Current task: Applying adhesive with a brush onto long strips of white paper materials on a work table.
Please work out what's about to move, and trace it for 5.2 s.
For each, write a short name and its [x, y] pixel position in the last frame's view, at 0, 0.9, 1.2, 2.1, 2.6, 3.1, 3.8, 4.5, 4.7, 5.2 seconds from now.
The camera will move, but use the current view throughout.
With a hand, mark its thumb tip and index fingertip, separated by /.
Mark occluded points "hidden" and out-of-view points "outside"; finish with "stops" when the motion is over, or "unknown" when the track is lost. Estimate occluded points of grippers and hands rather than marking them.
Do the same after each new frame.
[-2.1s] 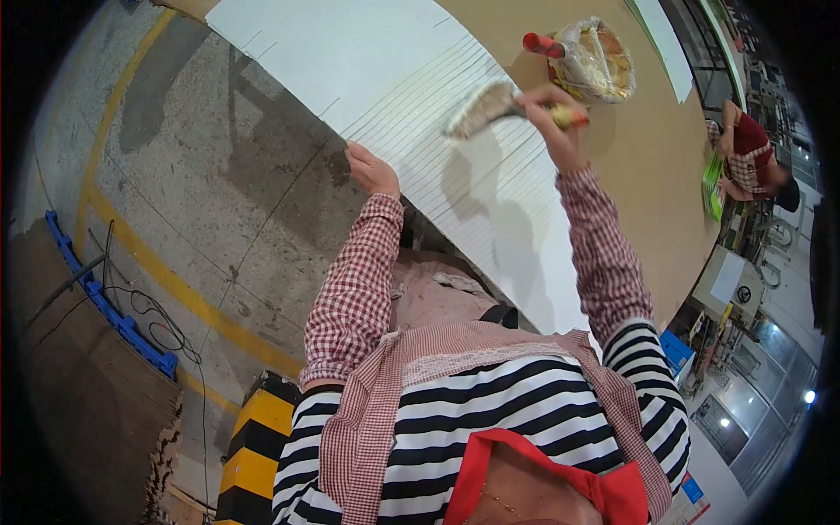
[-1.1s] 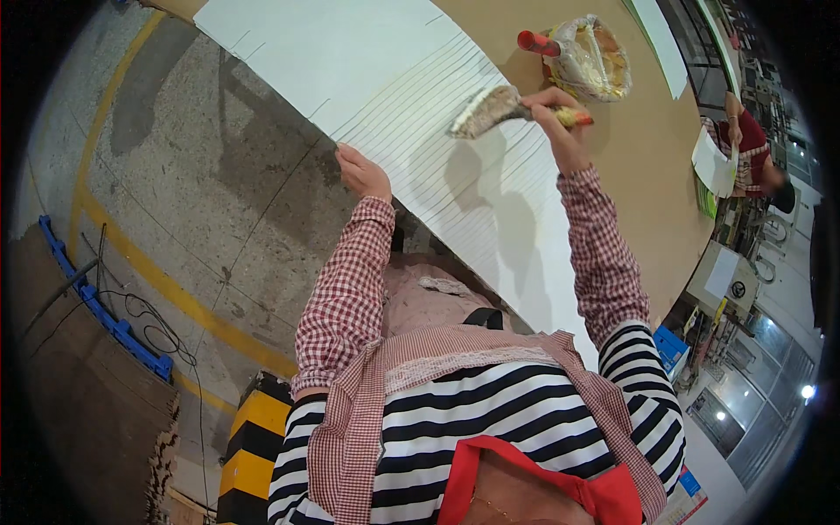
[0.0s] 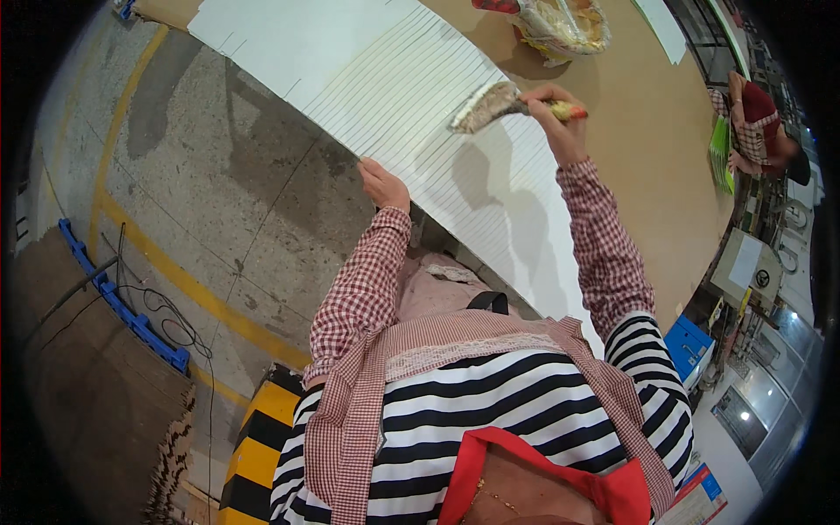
wide glue brush: [512, 105] [433, 29] [488, 94] [429, 134] [442, 159] [476, 190] [486, 129] [490, 174] [464, 114] [447, 113]
left hand: [364, 157]/[359, 159] [375, 159]/[375, 160] [375, 166]/[372, 168] [380, 165]/[392, 173] [379, 166]/[393, 174] [375, 166]/[386, 171] [365, 169]/[373, 171] [354, 155]/[358, 155] stops
right hand: [531, 104]/[530, 104] [443, 23]/[450, 27] [490, 81]/[498, 86] [441, 139]/[447, 134] [453, 171]/[455, 166] [482, 199]/[485, 194] [496, 135]/[500, 135] [495, 162]/[502, 162] [471, 122]/[480, 123] [455, 112]/[464, 112]

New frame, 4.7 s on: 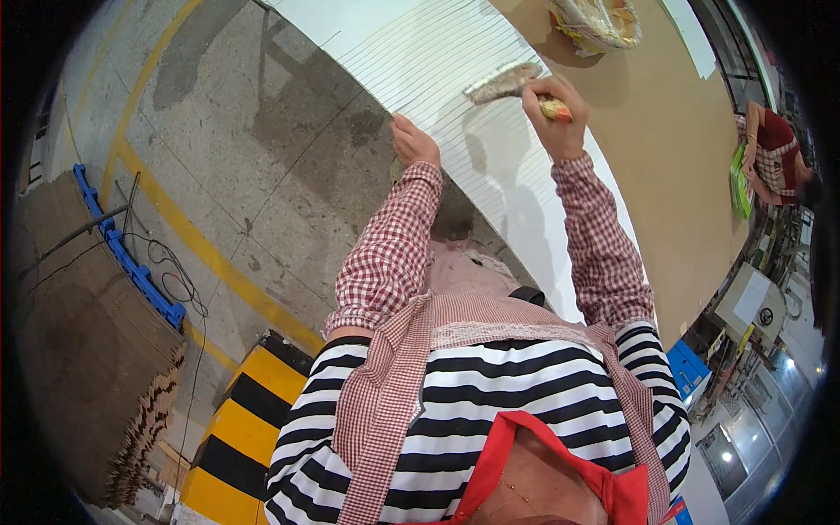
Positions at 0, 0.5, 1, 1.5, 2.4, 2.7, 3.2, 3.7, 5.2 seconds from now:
wide glue brush: [522, 88] [506, 84] [540, 165] [609, 134] [564, 138] [565, 133] [573, 118] [573, 112] [632, 217]
left hand: [395, 116]/[395, 119] [398, 117]/[396, 117] [391, 121]/[386, 122] [408, 140]/[404, 139] [408, 141]/[405, 140] [410, 139]/[406, 140] [402, 142]/[399, 143] [395, 122]/[388, 123] [342, 146]/[353, 149]
right hand: [529, 98]/[538, 100] [515, 84]/[524, 85] [550, 169]/[553, 169] [635, 142]/[624, 133] [573, 136]/[574, 141] [581, 136]/[580, 140] [585, 119]/[584, 122] [585, 113]/[584, 115] [651, 228]/[646, 225]

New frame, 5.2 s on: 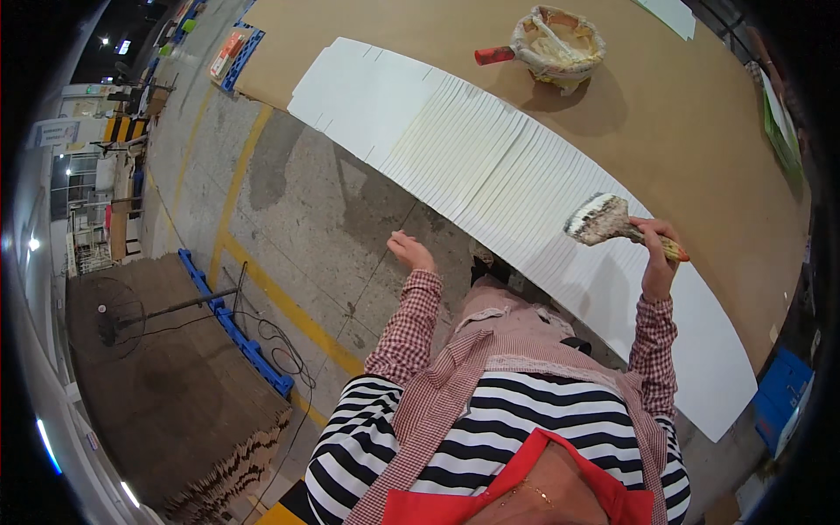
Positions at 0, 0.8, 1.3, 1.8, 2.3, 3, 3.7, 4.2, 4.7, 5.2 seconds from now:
wide glue brush: [623, 227] [593, 197] [628, 236] [701, 304] [716, 315] [733, 283] [694, 376] stops
plastic-lined glue pot with red handle: [559, 47] [559, 47] [568, 50] [677, 189] [688, 238] [703, 245] stops
left hand: [395, 234]/[406, 234] [417, 95]/[417, 88] [535, 82]/[526, 74] [643, 194]/[641, 185] [661, 244]/[656, 223] [479, 232]/[470, 218] [436, 127]/[439, 104] [444, 129]/[445, 105] [456, 132]/[459, 107] [483, 144]/[495, 120]
right hand: [646, 230]/[641, 229] [621, 211]/[616, 204] [659, 255]/[652, 243] [712, 332]/[708, 320] [727, 340]/[727, 326] [747, 318]/[746, 299] [696, 415]/[702, 397] [690, 418]/[698, 401] stops

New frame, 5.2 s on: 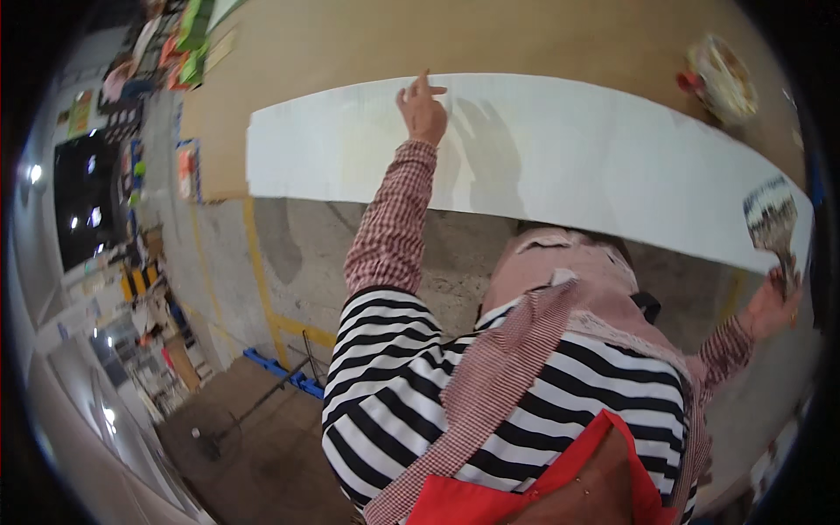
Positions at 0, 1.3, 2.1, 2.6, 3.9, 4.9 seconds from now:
wide glue brush: [780, 244] [766, 85] [727, 70] [748, 71] [770, 91] hidden
left hand: [435, 107]/[430, 76] [694, 230]/[687, 198] [652, 232]/[641, 206] [658, 243]/[656, 220] [512, 240]/[509, 237] [512, 201]/[521, 184]

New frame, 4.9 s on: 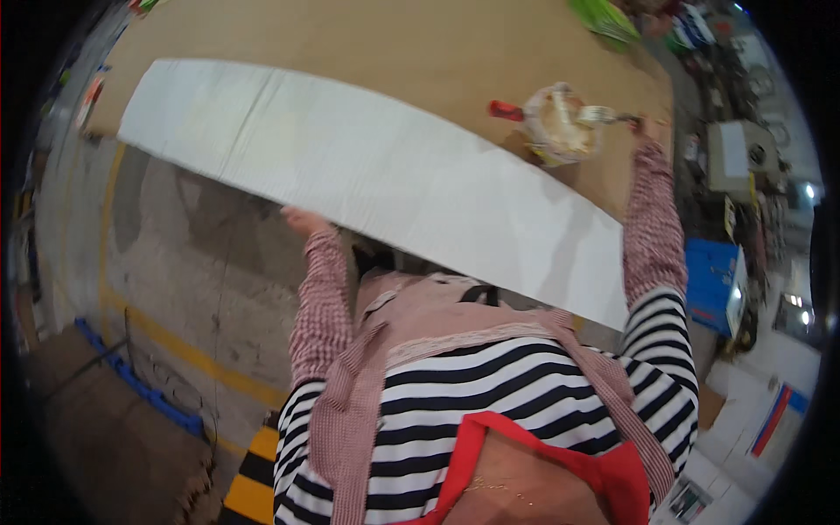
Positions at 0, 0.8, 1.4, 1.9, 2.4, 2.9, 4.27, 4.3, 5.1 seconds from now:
wide glue brush: [614, 117] [340, 151] [485, 200] [384, 173] [359, 132] [486, 203] [325, 141] [307, 134] [343, 137]
left hand: [282, 205]/[297, 196] [281, 222]/[290, 221] [278, 230]/[288, 232] [246, 210]/[254, 217] [251, 209]/[264, 211] [248, 211]/[257, 214] [260, 210]/[270, 213] stops
right hand: [635, 109]/[632, 112] [342, 152]/[350, 149] [488, 194]/[496, 195] [391, 176]/[399, 169] [360, 123]/[367, 122] [494, 195]/[501, 197] [319, 134]/[332, 135] [303, 126]/[315, 127] [344, 124]/[353, 127]

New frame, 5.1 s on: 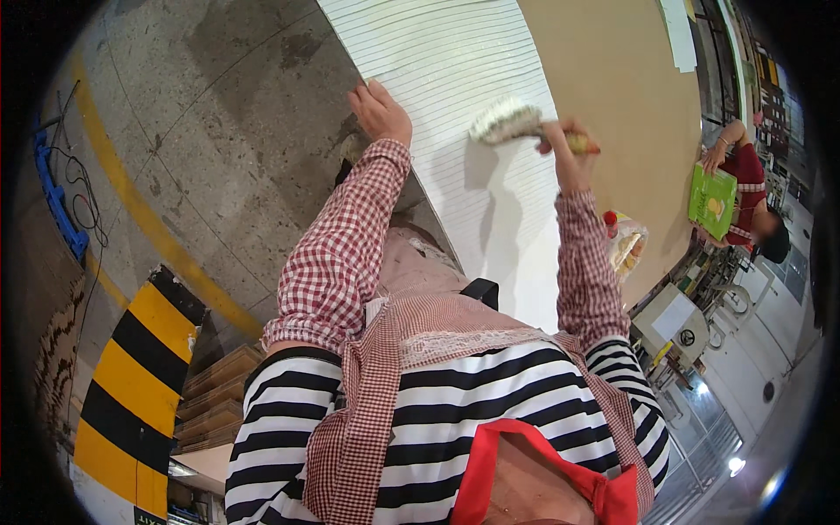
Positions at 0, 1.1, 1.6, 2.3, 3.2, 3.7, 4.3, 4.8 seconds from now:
wide glue brush: [532, 129] [481, 89] [471, 75] [495, 163] [510, 175] [515, 191] [520, 245] [599, 204]
right hand: [547, 124]/[547, 132] [479, 89]/[488, 93] [476, 75]/[486, 79] [503, 165]/[511, 169] [514, 181]/[520, 185] [525, 200]/[530, 204] [526, 253]/[531, 257] [626, 219]/[622, 207]

